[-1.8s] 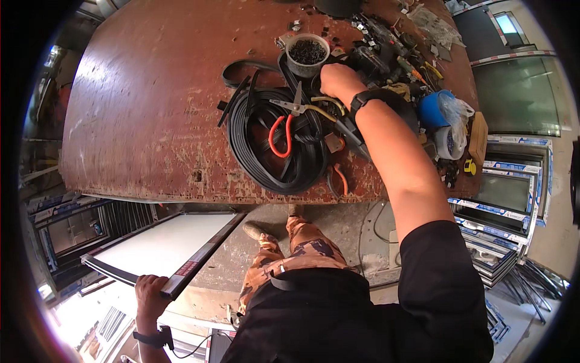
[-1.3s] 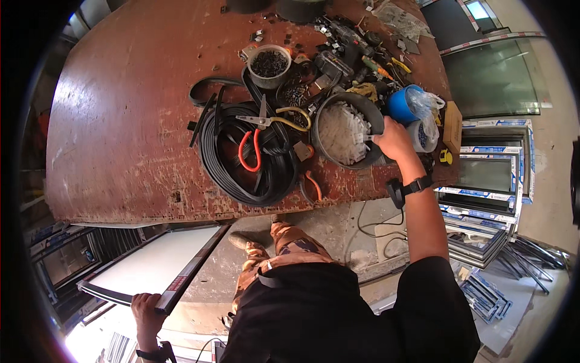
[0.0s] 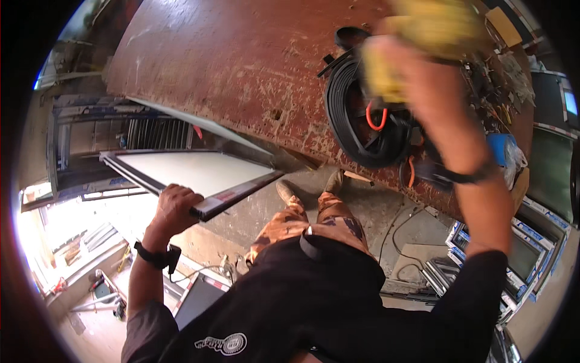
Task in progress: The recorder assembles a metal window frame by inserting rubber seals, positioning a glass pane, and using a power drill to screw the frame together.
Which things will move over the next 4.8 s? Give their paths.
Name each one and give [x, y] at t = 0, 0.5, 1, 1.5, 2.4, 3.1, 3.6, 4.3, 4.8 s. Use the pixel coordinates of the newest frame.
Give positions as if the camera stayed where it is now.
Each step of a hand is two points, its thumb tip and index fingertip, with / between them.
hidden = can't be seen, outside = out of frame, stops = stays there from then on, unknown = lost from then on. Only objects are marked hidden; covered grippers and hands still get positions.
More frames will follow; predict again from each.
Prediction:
dark metal window frame with frosted pane: [192, 173] [201, 165] [203, 163] [195, 161] [199, 165] [202, 166] [200, 165] [193, 164] [177, 166]
yellow cordless drill: [419, 41] [275, 46] [281, 49] stops
small metal screw: hidden hidden hidden hidden hidden hidden [439, 78] [451, 80] [394, 16]
right hand: [377, 46]/[373, 48] [265, 59]/[272, 44] [443, 66]/[445, 67] [432, 87]/[437, 85] [452, 84]/[453, 83] [435, 94]/[434, 92] [436, 82]/[432, 82] [451, 86]/[451, 82] [394, 17]/[392, 18]

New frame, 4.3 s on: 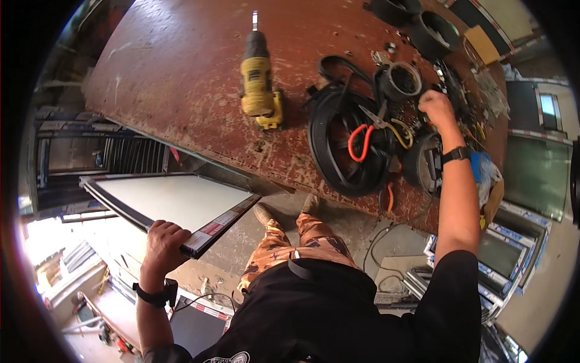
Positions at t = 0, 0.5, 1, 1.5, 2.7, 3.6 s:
dark metal window frame with frosted pane: [172, 201] [157, 204] [152, 204] [150, 201] [159, 211] [188, 218]
yellow cordless drill: [259, 88] [259, 88] [259, 88] [259, 88] [261, 111] [295, 279]
small metal screw: [421, 100] [368, 44] [266, 8] [270, 5] hidden [204, 246]
left hand: [190, 248]/[187, 240] [190, 248]/[186, 244] [189, 252]/[187, 248] [189, 250]/[187, 246] [186, 239]/[185, 230] [182, 236]/[186, 220]
right hand: [421, 106]/[421, 102] [368, 45]/[366, 45] [266, 1]/[264, 3] [263, 1]/[263, 2] [261, 99]/[263, 81] [294, 281]/[291, 264]

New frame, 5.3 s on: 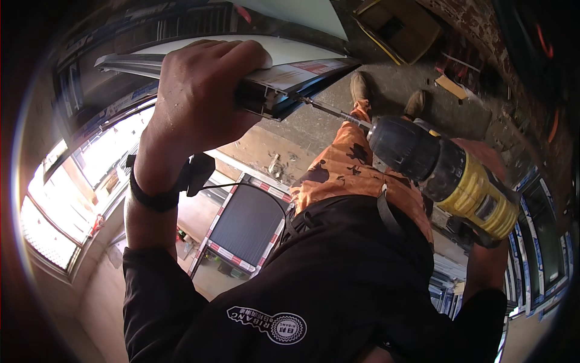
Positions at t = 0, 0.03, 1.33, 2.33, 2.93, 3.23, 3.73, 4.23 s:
dark metal window frame with frosted pane: [245, 56] [242, 58] [231, 47] [202, 53] [167, 66] [162, 70] [177, 86] [208, 150]
yellow cordless drill: [449, 180] [450, 181] [440, 163] hidden hidden hidden hidden hidden
small metal screw: [297, 97] [300, 98] [312, 95] hidden hidden hidden hidden hidden
left hand: [256, 93]/[256, 67] [254, 92]/[255, 67] [251, 87]/[254, 63] [269, 109]/[259, 96] [307, 107]/[295, 97] [299, 110]/[289, 97] [104, 90]/[114, 74] [140, 167]/[144, 150]
right hand: [434, 192]/[440, 147] [435, 192]/[440, 147] [430, 166]/[437, 129] unknown

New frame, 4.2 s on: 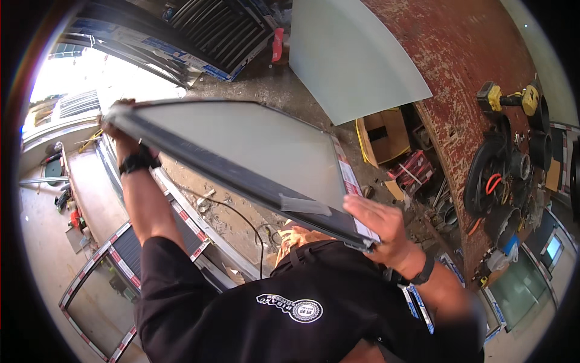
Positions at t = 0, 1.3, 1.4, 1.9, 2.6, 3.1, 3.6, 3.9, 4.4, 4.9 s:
dark metal window frame with frosted pane: [249, 152] [281, 195] [307, 212] [371, 222] [419, 225] [423, 230] [423, 228] [424, 229] [410, 225] [407, 222]
small white plastic insert: hidden hidden hidden hidden hidden [504, 219] [509, 221] [498, 238] [446, 267] [442, 266]
left hand: [122, 107]/[137, 92] [241, 288]/[211, 284] [290, 299]/[242, 296] [363, 279]/[374, 267] [407, 251]/[415, 237] [429, 260]/[427, 233] [415, 255]/[424, 237] [419, 256]/[424, 236] [421, 256]/[429, 238] [425, 258]/[432, 240]
right hand: [353, 227]/[353, 199] [316, 280]/[297, 249] [308, 291]/[289, 269] [360, 263]/[363, 243] [498, 224]/[501, 219] [504, 220]/[506, 214] [509, 226]/[512, 221] [499, 242]/[500, 237] [449, 269]/[452, 269] [447, 265]/[448, 266]

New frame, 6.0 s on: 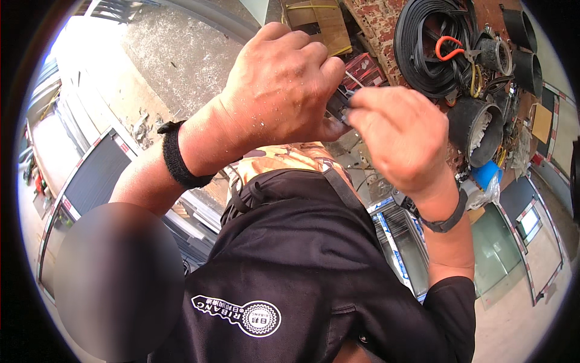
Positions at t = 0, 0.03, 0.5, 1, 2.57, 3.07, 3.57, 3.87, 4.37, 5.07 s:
dark metal window frame with frosted pane: [227, 23] [226, 23] [225, 30] [259, 20] outside [277, 27] [267, 20] [263, 25] [249, 4] outside
left hand: [323, 108]/[319, 79] [323, 108]/[319, 79] [327, 113]/[317, 83] [300, 124]/[292, 90] [317, 115]/[307, 71] [279, 123]/[278, 70] [271, 114]/[271, 65] [270, 112]/[271, 68] [313, 121]/[291, 83] [316, 126]/[292, 84]
right hand: [363, 123]/[364, 114] [362, 125]/[363, 116] [351, 124]/[359, 98] [318, 127]/[327, 98] [477, 78]/[477, 78] [497, 81]/[495, 72] [503, 81]/[499, 74] [494, 73]/[493, 71] unknown

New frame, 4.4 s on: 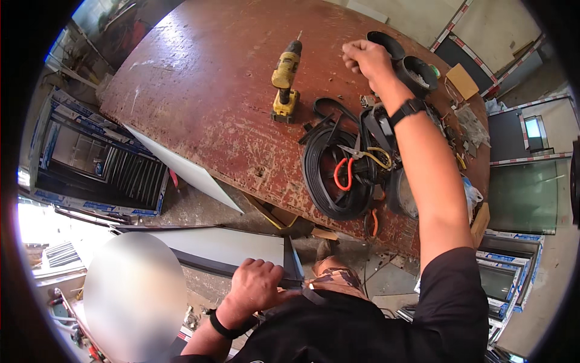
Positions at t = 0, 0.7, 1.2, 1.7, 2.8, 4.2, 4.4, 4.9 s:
dark metal window frame with frosted pane: [227, 251] [231, 235] [227, 237] [215, 233] [203, 245] [271, 261] stops
yellow cordless drill: [286, 78] [286, 78] [286, 78] [281, 79] [333, 164] [379, 286] [372, 290] [370, 287]
small metal screw: [344, 50] [302, 33] [299, 33] [299, 33] outside [292, 268] [291, 278] [290, 277]
left hand: [296, 292]/[273, 281] [297, 295]/[273, 282] [298, 296]/[272, 283] [300, 290]/[275, 279] [324, 254]/[305, 242] [281, 281]/[262, 260] [280, 287]/[262, 262] [286, 291]/[260, 264]
right hand: [342, 49]/[343, 54] [305, 25]/[306, 28] [297, 26]/[298, 29] [295, 71]/[290, 69] [363, 115]/[356, 73] [383, 306]/[373, 279] [379, 313]/[369, 279] [370, 306]/[363, 279]

